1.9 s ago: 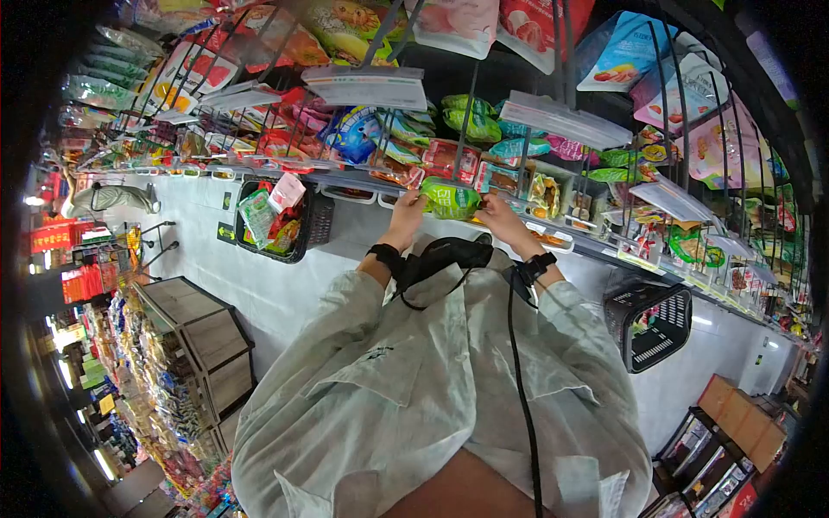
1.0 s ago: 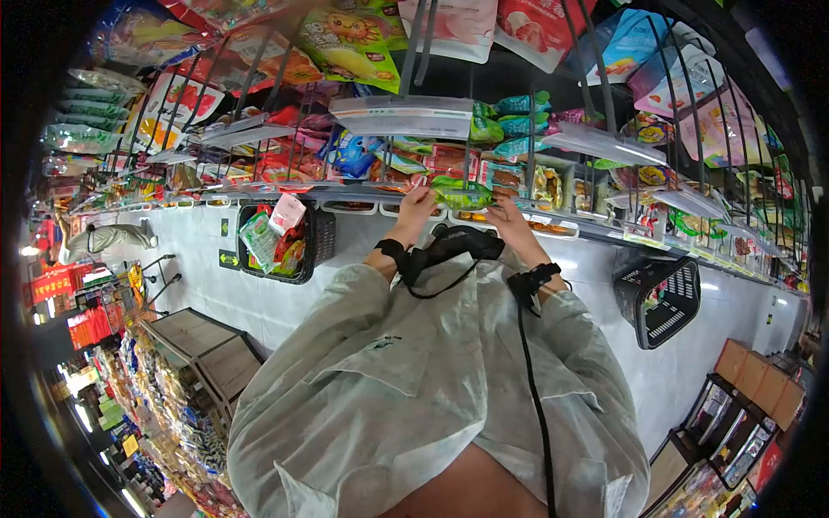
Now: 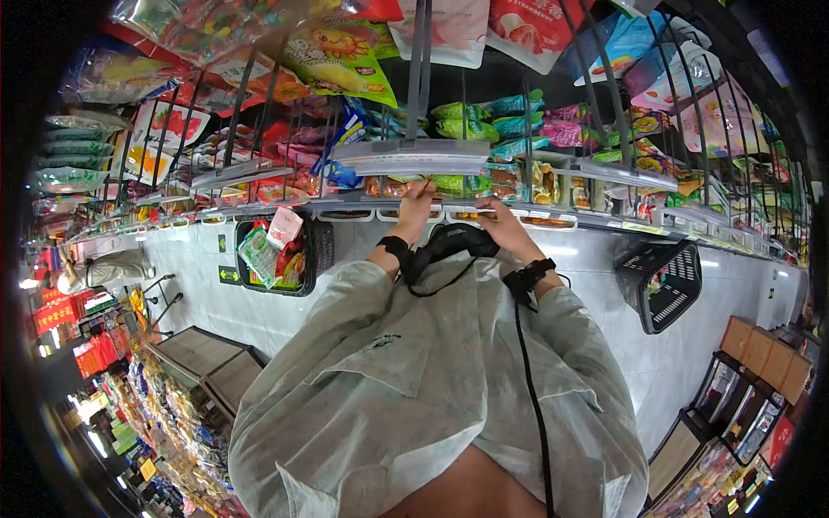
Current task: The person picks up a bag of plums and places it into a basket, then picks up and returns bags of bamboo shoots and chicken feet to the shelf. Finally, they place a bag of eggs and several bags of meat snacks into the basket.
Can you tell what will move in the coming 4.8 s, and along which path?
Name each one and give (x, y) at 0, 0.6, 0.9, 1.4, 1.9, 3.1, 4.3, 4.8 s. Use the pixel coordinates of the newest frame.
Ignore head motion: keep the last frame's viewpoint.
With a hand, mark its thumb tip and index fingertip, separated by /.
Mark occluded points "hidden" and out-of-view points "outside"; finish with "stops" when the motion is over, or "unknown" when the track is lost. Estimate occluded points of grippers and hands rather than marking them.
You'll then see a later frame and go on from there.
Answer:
green plum snack bag: (460, 184) (465, 138) stops
left hand: (431, 189)/(432, 184) (450, 192)/(457, 174) (452, 197)/(461, 173) (446, 227)/(450, 228) (505, 271)/(507, 270) (720, 445)/(720, 445) (764, 417)/(764, 417) (690, 306)/(690, 309)
right hand: (478, 219)/(479, 201) (476, 201)/(472, 167) (472, 205)/(477, 170) (519, 289)/(519, 275) (580, 403)/(584, 395) (580, 442)/(576, 439) (685, 410)/(680, 409) (719, 335)/(716, 333)

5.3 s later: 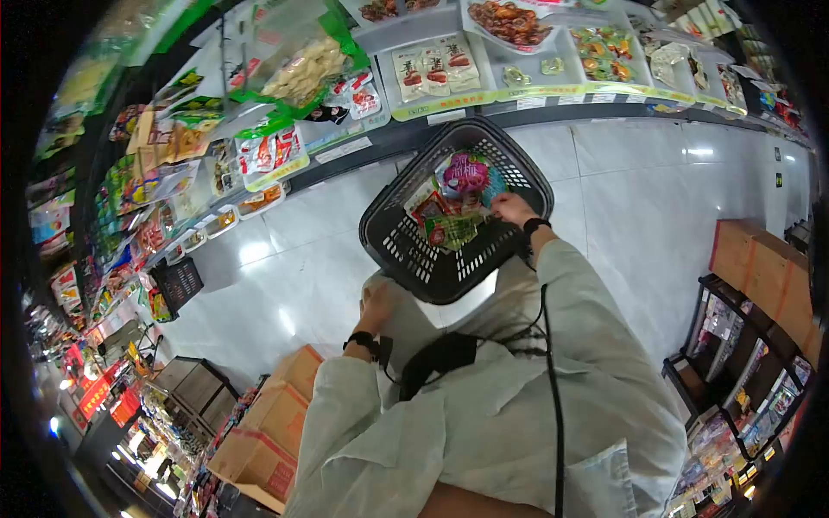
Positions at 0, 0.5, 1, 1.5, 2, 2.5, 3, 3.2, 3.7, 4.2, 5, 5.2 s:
pink plum snack bag: (465, 174) (463, 172) (467, 205) outside outside (228, 492) (196, 466) (174, 447) (147, 407) (131, 385) (128, 269) (127, 261)
left hand: (400, 302)/(388, 284) (389, 303)/(376, 285) (369, 331)/(379, 317) outside outside (229, 496)/(223, 486) (199, 472)/(196, 462) (177, 451)/(177, 445) (150, 408)/(148, 402) (132, 384)/(130, 375) (132, 289)/(128, 271) (135, 280)/(127, 260)
right hand: (492, 204)/(490, 204) (461, 183)/(461, 180) (482, 237)/(479, 220) outside outside (241, 504)/(234, 495) (195, 467)/(193, 459) (172, 445)/(170, 436) (142, 401)/(144, 393) (131, 381)/(136, 377) (138, 258)/(144, 253) (134, 253)/(142, 246)

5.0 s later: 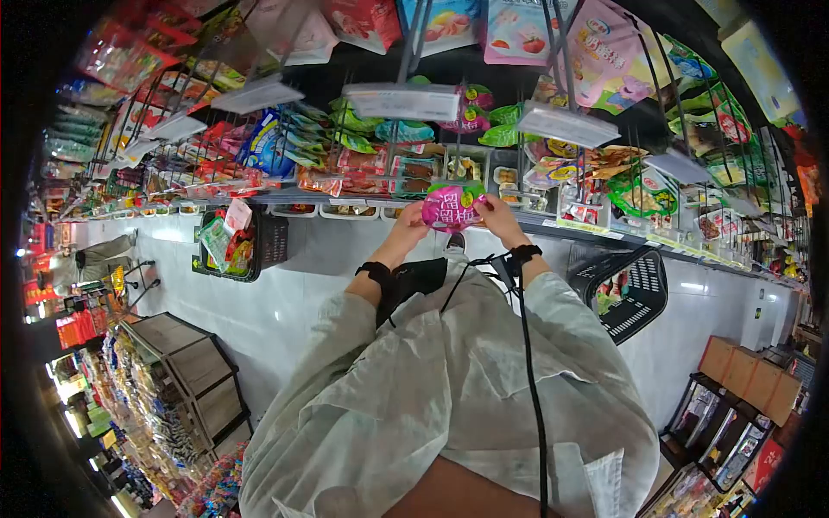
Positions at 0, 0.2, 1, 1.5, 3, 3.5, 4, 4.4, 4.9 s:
pink plum snack bag: (453, 206) (454, 194) (456, 170) (463, 131) (469, 138) stops
left hand: (427, 231)/(430, 205) (428, 222)/(427, 190) (430, 202)/(426, 183) (407, 217)/(406, 188) (412, 266)/(415, 272) (671, 395)/(671, 396) (669, 383)/(668, 384) (699, 378)/(698, 378) (756, 389)/(755, 387)
right hand: (474, 204)/(477, 205) (476, 196)/(478, 196) (474, 179)/(477, 180) (471, 144)/(481, 141) (464, 441)/(460, 442) (514, 448)/(511, 447) (559, 456)/(556, 450) (604, 444)/(599, 442) (649, 442)/(647, 439)

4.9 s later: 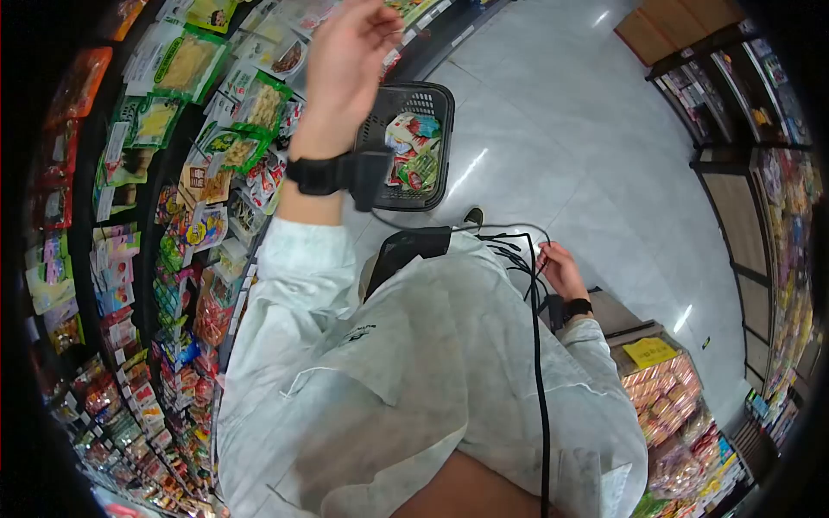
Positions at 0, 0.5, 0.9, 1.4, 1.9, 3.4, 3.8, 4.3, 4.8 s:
green bamboo shoot bag: (420, 170) (420, 170) (420, 170) (416, 164) (434, 166) (335, 278) (329, 330) (291, 338) (261, 300)
left hand: (366, 8)/(380, 4) (296, 193)/(302, 190) (339, 184)/(344, 184) (388, 164)/(387, 165) (417, 169)/(414, 169) (314, 368)/(281, 360) (330, 393)/(311, 382) (300, 414)/(287, 401) (257, 369)/(250, 357)
right hand: (547, 246)/(540, 247) (524, 194)/(516, 193) (452, 71)/(451, 76) (414, 144)/(417, 145) (420, 139)/(422, 140) (346, 304)/(323, 292) (331, 382)/(311, 364) (292, 397)/(277, 380) unknown

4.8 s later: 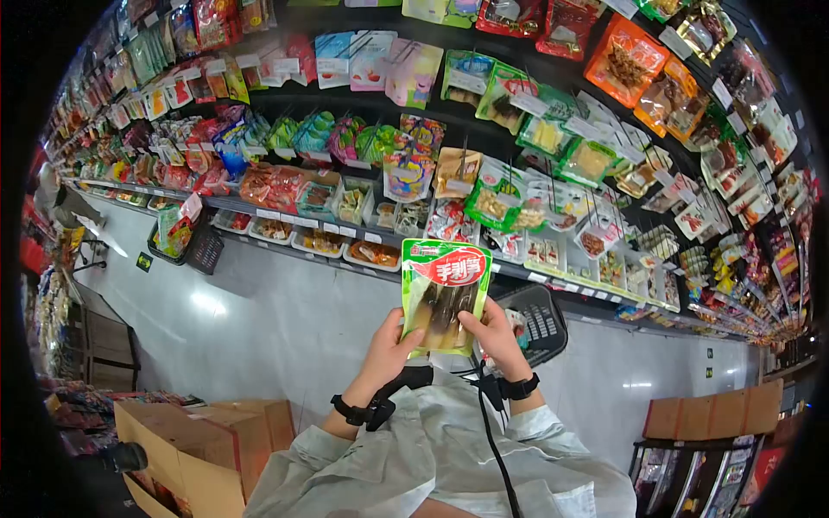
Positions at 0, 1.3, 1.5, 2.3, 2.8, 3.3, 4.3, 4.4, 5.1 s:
green bamboo shoot bag: (443, 297) (511, 134) (511, 132) (509, 126) (511, 101) (510, 104) stops
left hand: (422, 331)/(419, 313) (482, 138)/(482, 142) (483, 138)/(481, 146) (486, 131)/(484, 134) (490, 104)/(487, 108) (479, 117)/(476, 118) (452, 200)/(450, 210) (454, 218)/(452, 230) (464, 302)/(453, 305)

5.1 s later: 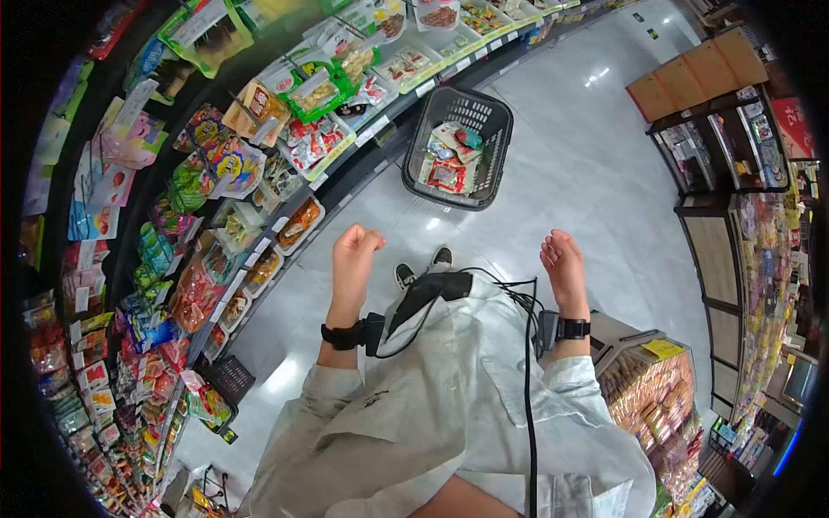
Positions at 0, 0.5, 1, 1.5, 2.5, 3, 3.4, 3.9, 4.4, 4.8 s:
teal plum snack bag: (469, 139) (469, 139) (469, 139) (469, 139) (469, 139) (466, 124) (451, 74) (513, 118) (550, 189) (541, 252)
left hand: (375, 233)/(370, 248) (414, 229)/(408, 240) (484, 185)/(486, 196) (473, 114)/(472, 122) (465, 168)/(465, 170) (468, 148)/(469, 149) (457, 93)/(453, 96) (545, 133)/(501, 119) (596, 214)/(555, 215) (589, 285)/(546, 289)
right hand: (558, 235)/(553, 232) (585, 229)/(579, 226) (606, 146)/(599, 148) (557, 90)/(551, 93) (463, 146)/(459, 146) (475, 120)/(473, 123) (489, 76)/(487, 78) (540, 97)/(544, 85) (575, 174)/(558, 171) (570, 241)/(553, 236)

